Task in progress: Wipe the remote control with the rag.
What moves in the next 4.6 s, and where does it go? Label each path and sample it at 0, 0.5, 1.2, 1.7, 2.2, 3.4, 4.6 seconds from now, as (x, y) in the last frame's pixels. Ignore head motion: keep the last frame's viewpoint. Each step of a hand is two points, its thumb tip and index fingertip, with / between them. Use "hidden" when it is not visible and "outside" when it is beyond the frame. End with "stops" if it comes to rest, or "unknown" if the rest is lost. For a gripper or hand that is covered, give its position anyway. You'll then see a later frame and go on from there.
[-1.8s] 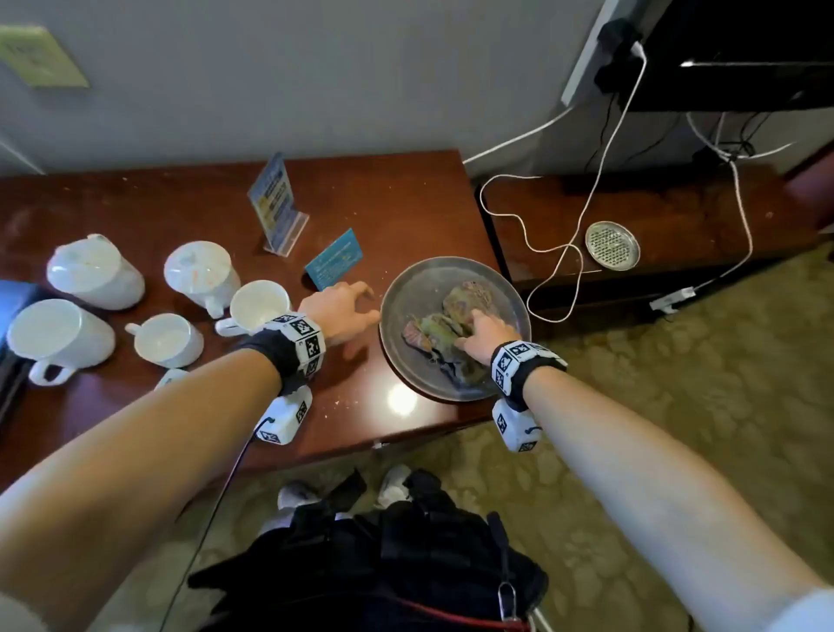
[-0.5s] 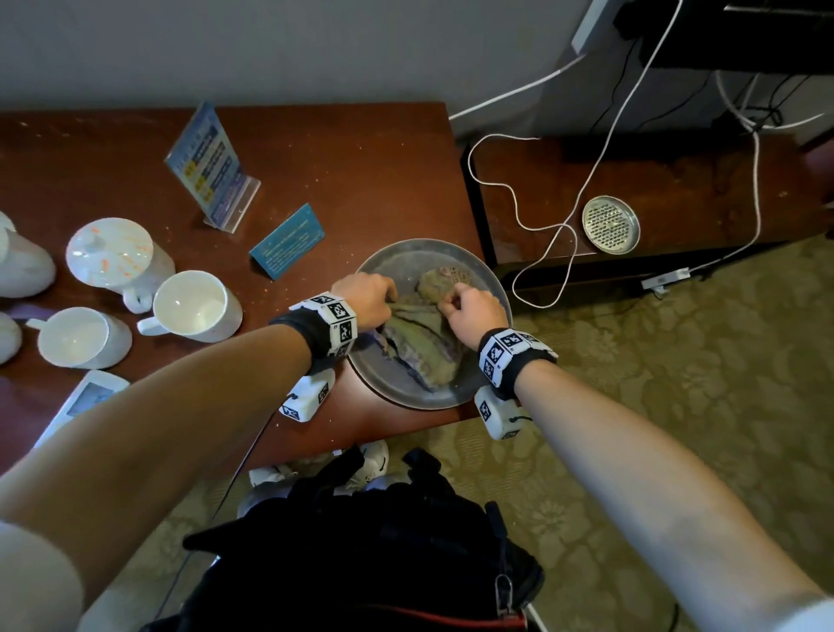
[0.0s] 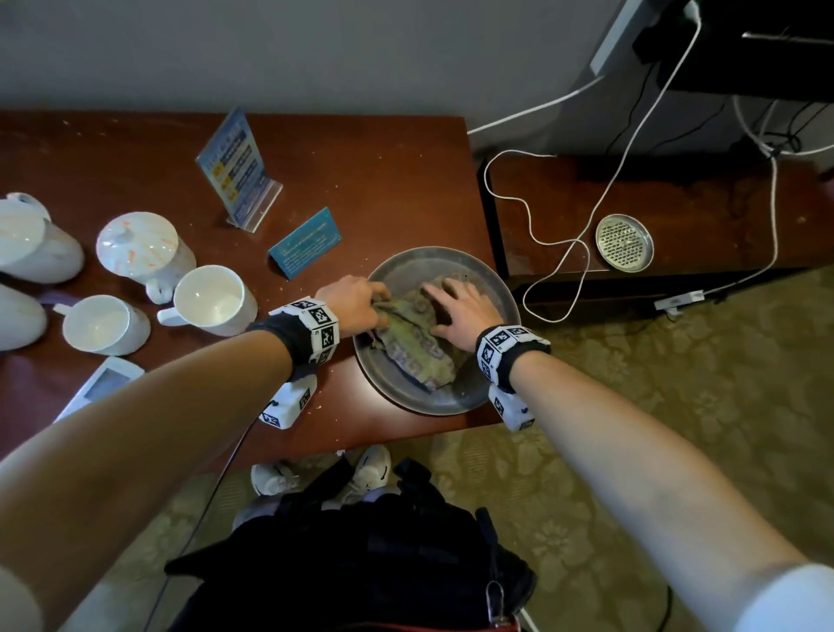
green-brown patterned rag: (414, 336) (421, 348) (386, 302) (325, 282) (304, 242) (322, 243) (299, 313)
left hand: (388, 320)/(388, 295) (406, 340)/(394, 291) (386, 271)/(385, 266) (324, 234)/(331, 229) (304, 173)/(308, 171) (292, 183)/(310, 176) (199, 287)/(187, 239)
right hand: (432, 328)/(425, 282) (439, 330)/(441, 324) (435, 276)/(440, 268) (352, 249)/(342, 224) (344, 182)/(352, 206) (336, 218)/(349, 172) (300, 255)/(298, 262)

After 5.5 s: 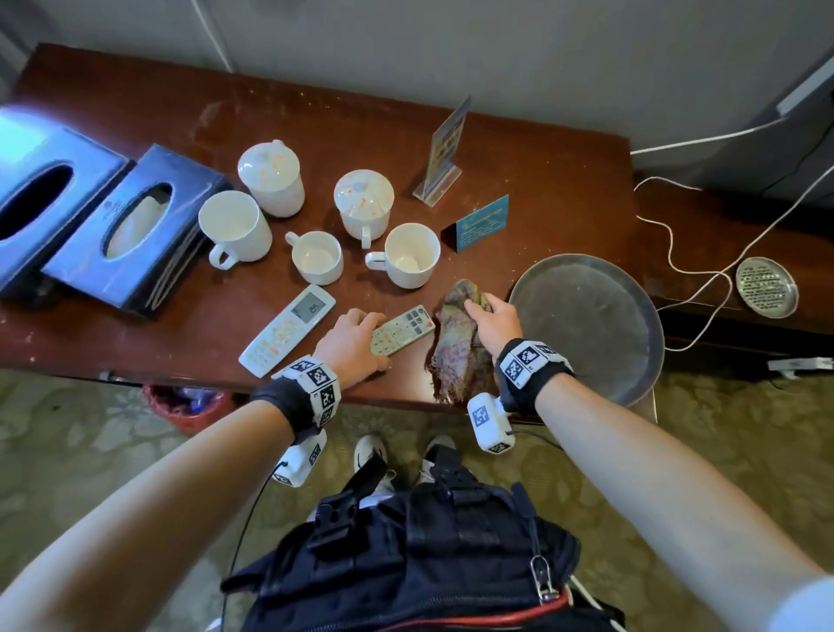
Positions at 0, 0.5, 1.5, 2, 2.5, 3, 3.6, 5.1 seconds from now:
green-brown patterned rag: (456, 341) (491, 337) (436, 331) (426, 314) (471, 324) (445, 345) (449, 336) (432, 330)
gray TV remote: (394, 335) (427, 334) (403, 346) (406, 338) (423, 330) (423, 330) (422, 328) (415, 326)
left hand: (391, 362)/(381, 315) (419, 359)/(414, 313) (404, 368)/(393, 341) (406, 359)/(394, 331) (406, 360)/(396, 331) (409, 359)/(395, 331) (408, 351)/(397, 319) (401, 331)/(407, 335)
right hand: (463, 299)/(464, 295) (502, 295)/(501, 290) (422, 345)/(412, 328) (428, 322)/(419, 305) (473, 317)/(463, 300) (441, 358)/(420, 340) (454, 344)/(435, 324) (452, 339)/(423, 315)

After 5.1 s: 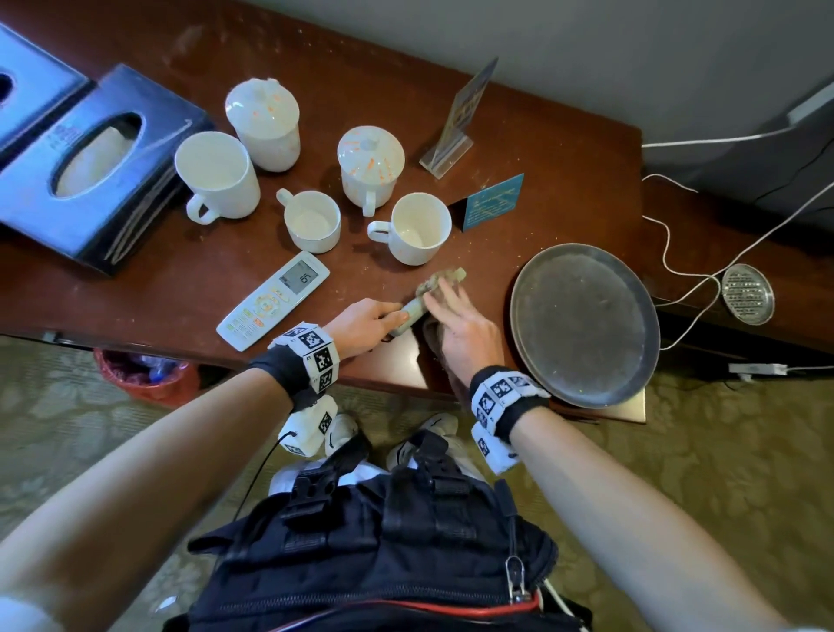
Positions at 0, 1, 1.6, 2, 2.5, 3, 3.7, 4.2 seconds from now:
green-brown patterned rag: (435, 313) (436, 306) (436, 323) (445, 338) (457, 334) (445, 345) (461, 332) (453, 344)
left hand: (403, 311)/(407, 315) (400, 314)/(405, 309) (401, 314)/(410, 308) (412, 325)/(405, 306) (384, 331)/(387, 298) (401, 320)/(405, 298) (401, 330)/(394, 299) (404, 335)/(394, 307)
right hand: (456, 323)/(427, 296) (424, 308)/(423, 288) (435, 297)/(427, 281) (452, 300)/(458, 268) (473, 286)/(484, 258) (452, 289)/(454, 270) (476, 289)/(484, 269) (461, 294)/(463, 277)

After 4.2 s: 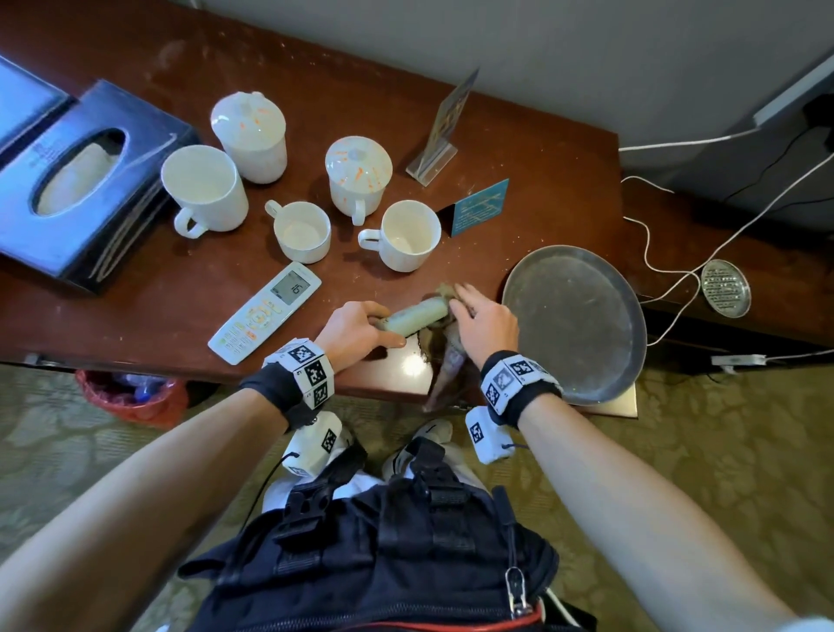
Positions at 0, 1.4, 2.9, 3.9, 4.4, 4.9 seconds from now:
green-brown patterned rag: (447, 348) (433, 355) (438, 352) (582, 276) (641, 249) (647, 226)
gray TV remote: (416, 317) (402, 324) (403, 301) (533, 238) (601, 183) (597, 158)
left hand: (398, 341)/(387, 314) (398, 345)/(388, 309) (387, 334)/(376, 287) (522, 277)/(505, 243) (607, 220)/(580, 193) (609, 189)/(579, 176)
right hand: (453, 298)/(454, 282) (431, 312)/(428, 297) (444, 300)/(445, 284) (610, 240)/(612, 226) (669, 215)/(665, 203) (671, 191)/(666, 187)

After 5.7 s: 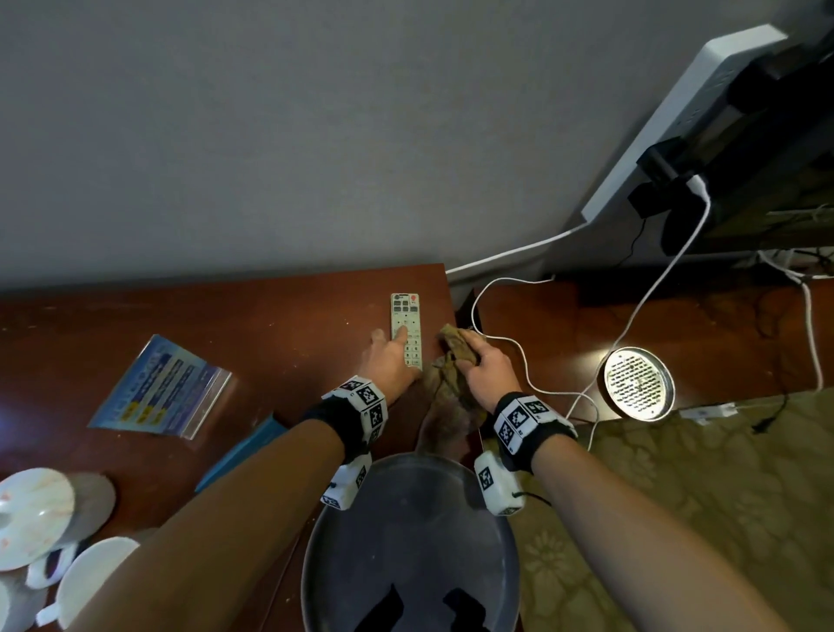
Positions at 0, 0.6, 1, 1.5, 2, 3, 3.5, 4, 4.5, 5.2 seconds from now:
green-brown patterned rag: (450, 384) (455, 375) (446, 393) (339, 485) outside outside outside outside outside outside
gray TV remote: (407, 328) (413, 312) stops
white air conditioner remote with display: outside outside outside outside outside outside outside outside (162, 631) outside
left hand: (419, 369)/(401, 325) (431, 349)/(403, 308) (404, 368)/(372, 323) (262, 456)/(220, 385) outside outside outside outside outside outside
right hand: (458, 361)/(460, 331) (470, 351)/(473, 324) (457, 359)/(454, 328) (342, 443)/(328, 399) outside outside outside outside outside outside

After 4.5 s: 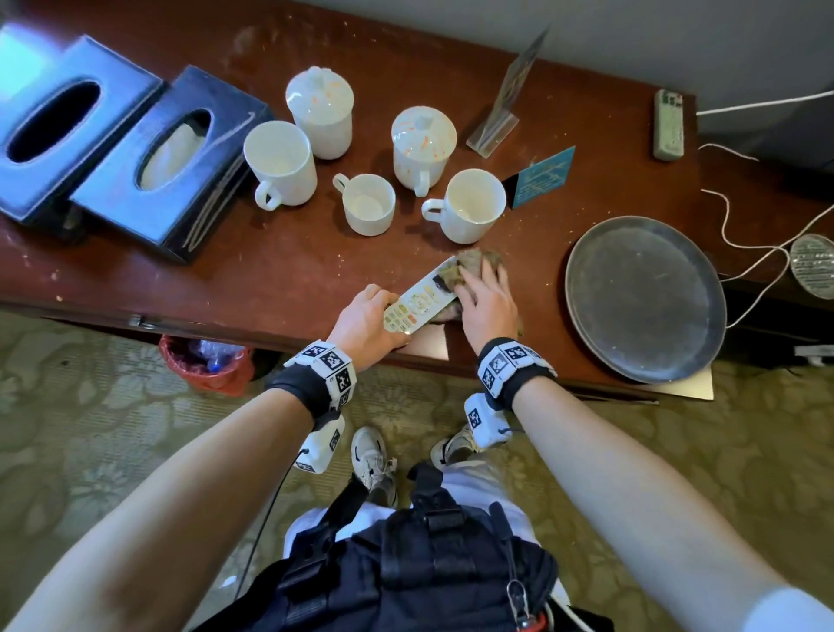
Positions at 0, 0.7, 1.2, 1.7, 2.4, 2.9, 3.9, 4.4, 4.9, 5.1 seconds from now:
green-brown patterned rag: (467, 278) (445, 286) (458, 279) (461, 286) (454, 282) (454, 282) (457, 283) (452, 291) (460, 294) (466, 289)
white air conditioner remote with display: (425, 297) (415, 312) (418, 308) (421, 306) (418, 309) (420, 308) (420, 308) (422, 307) (427, 306) (428, 306)
right hand: (460, 286)/(459, 267) (424, 311)/(417, 297) (439, 296)/(435, 267) (444, 304)/(432, 286) (435, 300)/(432, 275) (442, 299)/(431, 283) (437, 299)/(428, 281) (437, 320)/(427, 301) (451, 321)/(440, 302) (450, 307)/(441, 288)

